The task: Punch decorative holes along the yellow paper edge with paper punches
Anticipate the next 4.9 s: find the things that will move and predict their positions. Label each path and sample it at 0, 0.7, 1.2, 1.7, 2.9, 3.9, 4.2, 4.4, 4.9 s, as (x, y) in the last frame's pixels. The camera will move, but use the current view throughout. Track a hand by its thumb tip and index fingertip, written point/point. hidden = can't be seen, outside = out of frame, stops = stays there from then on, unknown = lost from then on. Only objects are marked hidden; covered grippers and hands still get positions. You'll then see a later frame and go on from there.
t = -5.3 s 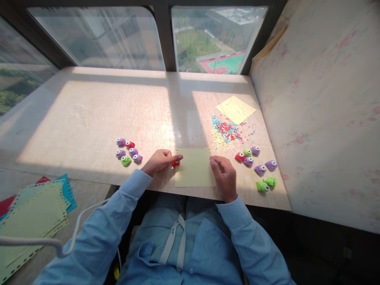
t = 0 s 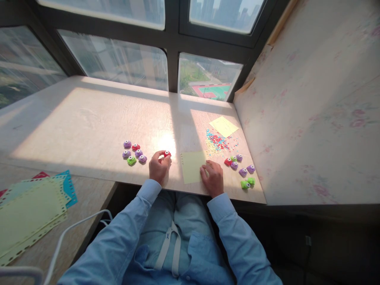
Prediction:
red paper punch: (167, 154) (166, 155) (151, 146) (148, 148) stops
left hand: (169, 156)/(167, 154) (168, 157)/(166, 155) (152, 147)/(151, 144) (149, 149)/(149, 148) (191, 170)/(190, 162) stops
right hand: (202, 168)/(201, 168) (205, 167)/(202, 167) (205, 167)/(202, 167) (205, 167)/(202, 167) (210, 164)/(207, 163) stops

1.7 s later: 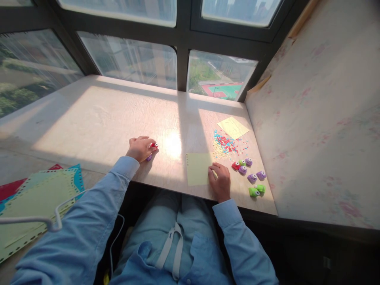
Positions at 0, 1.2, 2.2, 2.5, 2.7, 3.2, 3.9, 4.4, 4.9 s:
left hand: (155, 147)/(155, 146) (196, 171)/(195, 163) (193, 170)/(194, 164) stops
right hand: (211, 169)/(208, 169) (216, 167)/(212, 166) (215, 164)/(213, 164) (217, 166)/(215, 165) (217, 166)/(215, 165) (215, 165)/(212, 165) (213, 165)/(211, 165) (214, 165)/(211, 165) (223, 168)/(220, 165)

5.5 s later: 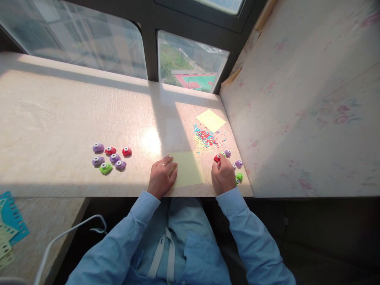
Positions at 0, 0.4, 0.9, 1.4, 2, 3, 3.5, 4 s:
red paper punch: (217, 159) (217, 159) (216, 159) (215, 161) (211, 164) stops

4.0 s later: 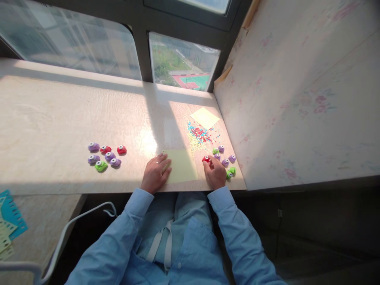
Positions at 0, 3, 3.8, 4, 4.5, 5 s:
purple paper punch: (217, 157) (203, 166) (203, 165) (203, 166) (200, 165) (201, 163)
left hand: (170, 167)/(171, 162) (160, 196)/(164, 204) (173, 168)/(179, 174) (178, 173)/(179, 172) (195, 180)/(191, 165) (194, 178)/(190, 164)
right hand: (206, 162)/(206, 158) (204, 168)/(204, 164) (203, 169)/(205, 163) (202, 169)/(204, 162) (199, 167)/(199, 162) (201, 165)/(200, 160)

